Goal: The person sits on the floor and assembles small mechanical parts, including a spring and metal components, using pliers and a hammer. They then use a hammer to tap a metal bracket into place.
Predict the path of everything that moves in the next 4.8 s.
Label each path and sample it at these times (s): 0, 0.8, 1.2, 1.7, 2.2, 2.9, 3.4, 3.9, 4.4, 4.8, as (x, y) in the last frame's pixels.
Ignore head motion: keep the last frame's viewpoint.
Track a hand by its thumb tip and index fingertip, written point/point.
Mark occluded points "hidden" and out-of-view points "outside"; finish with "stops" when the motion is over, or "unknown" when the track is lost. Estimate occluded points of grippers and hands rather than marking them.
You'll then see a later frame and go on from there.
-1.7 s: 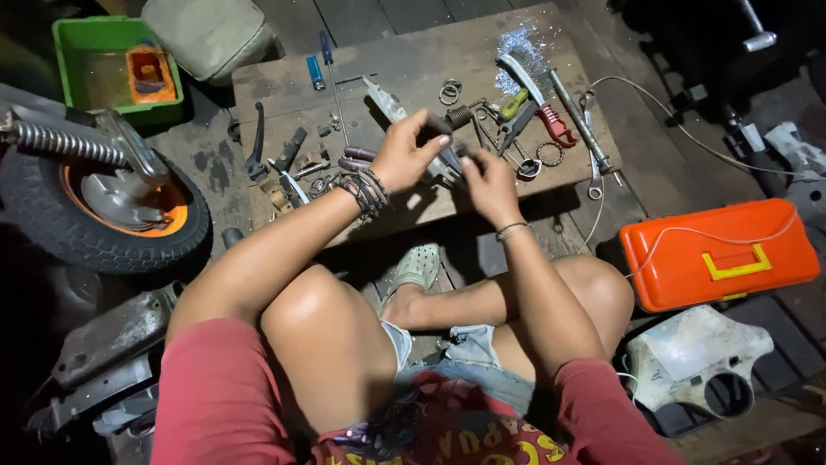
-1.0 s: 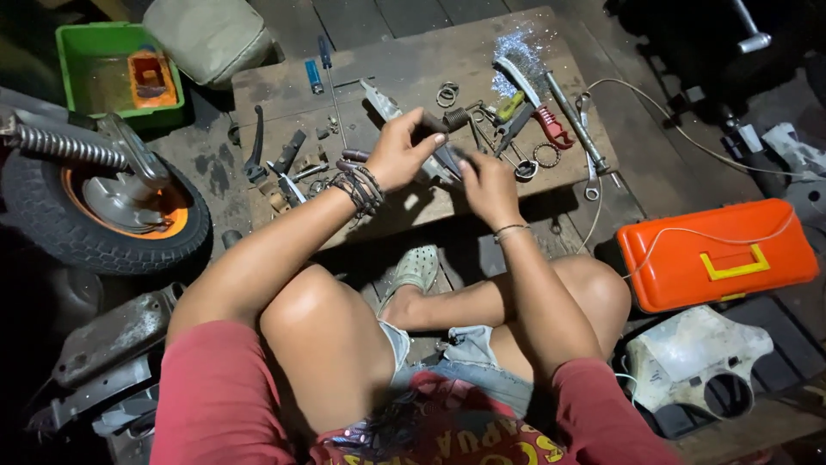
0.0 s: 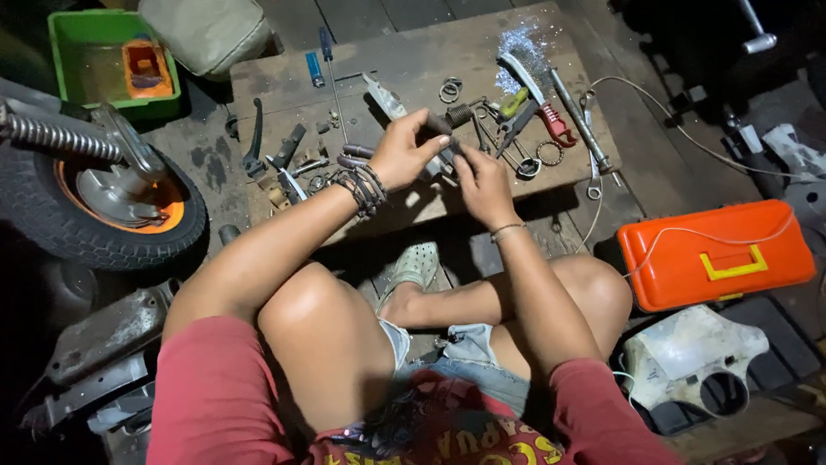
dark metal cylindrical sleeve: (438, 124) (448, 136) (452, 136) (453, 133) (448, 123) stops
small metal lever with pin: (454, 147) (478, 140) (485, 144) (491, 143) (472, 144) (471, 145) (466, 143) (461, 148) (473, 141) (462, 144)
left hand: (444, 138)/(446, 131) (453, 156)/(456, 147) (454, 154)/(459, 146) (455, 148)/(461, 137) (451, 140)/(460, 127) (446, 145)/(453, 134) stops
right hand: (458, 160)/(456, 150) (468, 150)/(466, 155) (471, 151)/(471, 151) (474, 150)/(473, 144) (480, 155)/(470, 153) (480, 153)/(469, 157) (474, 151)/(463, 156) (469, 154)/(457, 158) (486, 145)/(468, 166) (469, 150)/(460, 156)

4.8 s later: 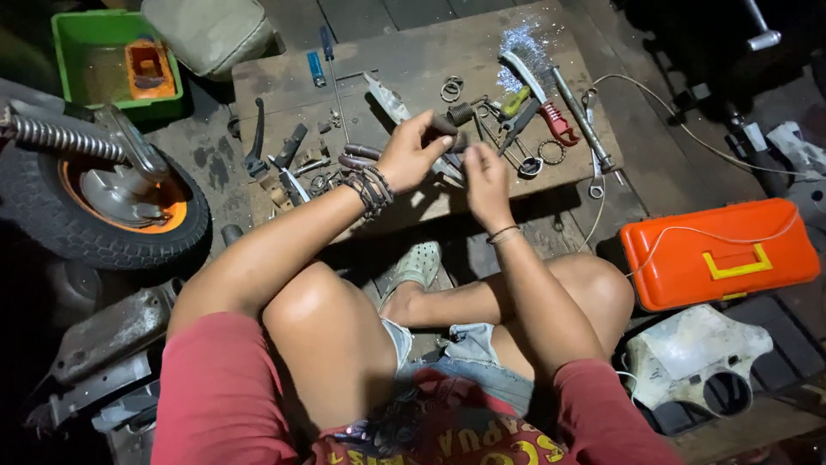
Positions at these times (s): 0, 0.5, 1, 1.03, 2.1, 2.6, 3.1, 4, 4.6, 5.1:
small metal lever with pin: (462, 142) (452, 151) (465, 141) (466, 141) (484, 146) (462, 154) (466, 152) (474, 141) (466, 146) (473, 140)
right hand: (470, 148)/(461, 154) (460, 160)/(459, 159) (472, 151)/(467, 150) (470, 151)/(465, 151) (469, 149)/(468, 153) (457, 165)/(459, 159) (467, 167)/(467, 162) (468, 155)/(465, 156) (463, 160)/(459, 150) (467, 153)/(458, 148)

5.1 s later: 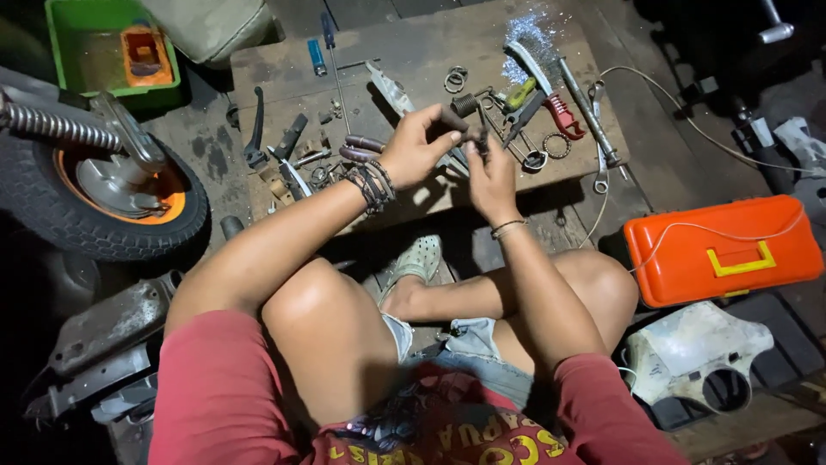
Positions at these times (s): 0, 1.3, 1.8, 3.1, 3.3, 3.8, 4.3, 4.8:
small metal lever with pin: (479, 133) (464, 148) (477, 137) (453, 157) (475, 140) (458, 149) (463, 144) (467, 143)
right hand: (473, 147)/(464, 141) (463, 164)/(460, 157) (471, 146)/(465, 140) (458, 164)/(448, 166) (470, 146)/(459, 149) (457, 162)/(447, 159) (465, 159)/(458, 157) (463, 145)/(469, 139)

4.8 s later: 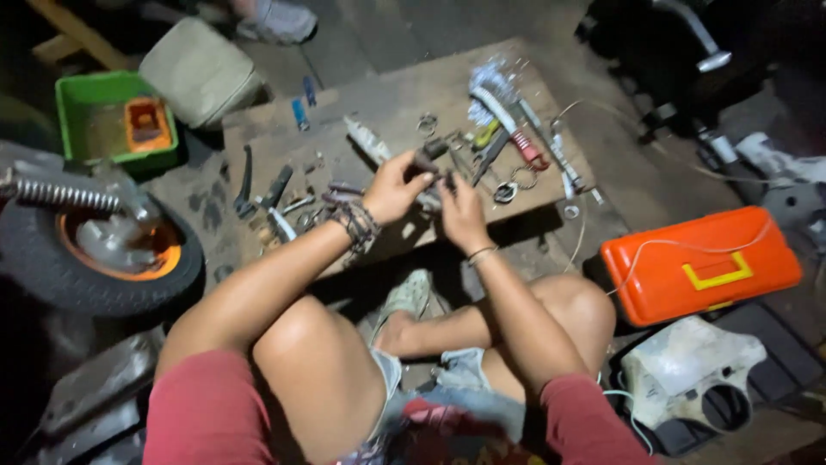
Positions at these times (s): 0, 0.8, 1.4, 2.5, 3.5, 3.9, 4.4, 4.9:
dark metal cylindrical sleeve: (426, 163) (427, 163) (426, 165) (432, 171) (425, 164) (434, 173) (437, 175) (432, 169)
small metal lever with pin: (445, 182) (443, 184) (451, 178) (454, 180) (457, 178) (465, 173) stops
left hand: (428, 178)/(431, 167) (431, 175)/(437, 167) (429, 178)/(436, 170) (434, 186)/(440, 177) (429, 180)/(435, 170) (437, 190)/(443, 182) (436, 192)/(443, 184) (435, 184)/(439, 177)
right hand: (441, 184)/(447, 178) (441, 196)/(437, 185) (452, 196)/(449, 190) (458, 194)/(447, 180) (462, 187)/(451, 197) (464, 178)/(464, 189) (452, 187)/(455, 189) (446, 190)/(452, 181)

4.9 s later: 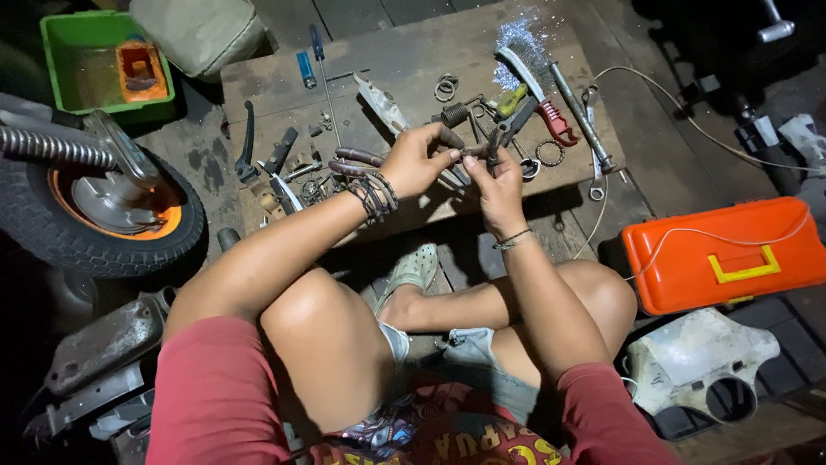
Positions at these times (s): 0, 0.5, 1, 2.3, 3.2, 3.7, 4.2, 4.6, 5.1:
dark metal cylindrical sleeve: (450, 137) (437, 125) (443, 128) (441, 134) (432, 128) stops
small metal lever with pin: (489, 146) (476, 148) (461, 158) (455, 158) (466, 160) (453, 161) (456, 161) (466, 159) (449, 161)
left hand: (453, 154)/(458, 146) (436, 143)/(442, 133) (440, 149)/(451, 132) (440, 156)/(449, 139) (431, 150)/(436, 135) stops
right hand: (464, 160)/(471, 151) (487, 158)/(472, 158) (470, 158)/(468, 185) (467, 162)/(464, 180) (472, 163)/(473, 182) (465, 162)/(467, 182) (465, 165)/(474, 182) (474, 164)/(474, 182) (463, 162)/(464, 181)

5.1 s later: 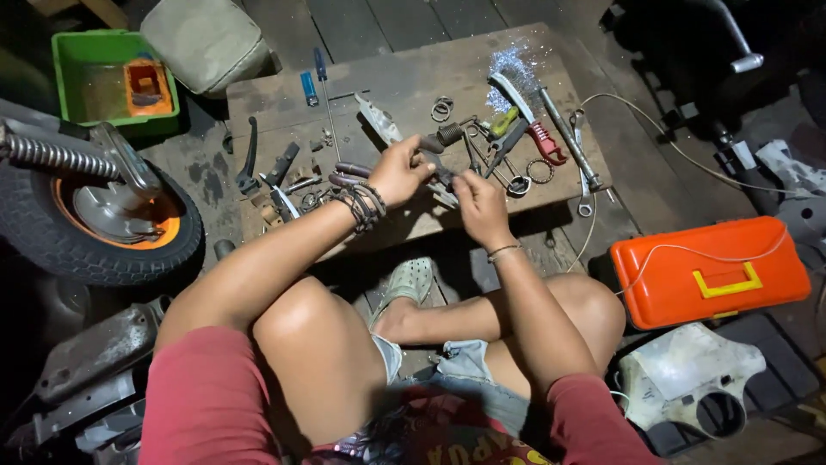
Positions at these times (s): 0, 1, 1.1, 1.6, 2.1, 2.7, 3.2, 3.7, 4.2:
dark metal cylindrical sleeve: (431, 145) (427, 140) (428, 138) (402, 132) (442, 140) (451, 140) (409, 124) (411, 119) (441, 151)
small metal lever with pin: (445, 177) (444, 177) (442, 175) hidden hidden hidden hidden (526, 112) (481, 147)
left hand: (430, 167)/(435, 150) (428, 159)/(434, 144) (430, 160)/(437, 145) (404, 155)/(409, 137) (435, 156)/(437, 146) (449, 153)/(454, 144) (411, 137)/(413, 130) (416, 135)/(419, 122) (448, 165)/(448, 162)
right hand: (459, 178)/(459, 197) (459, 182)/(458, 201) (455, 179)/(459, 201) (553, 153)/(527, 149) (548, 161)/(547, 162) (509, 162)/(522, 143) (486, 129)/(497, 121) (516, 110)/(515, 110) (478, 157)/(480, 148)

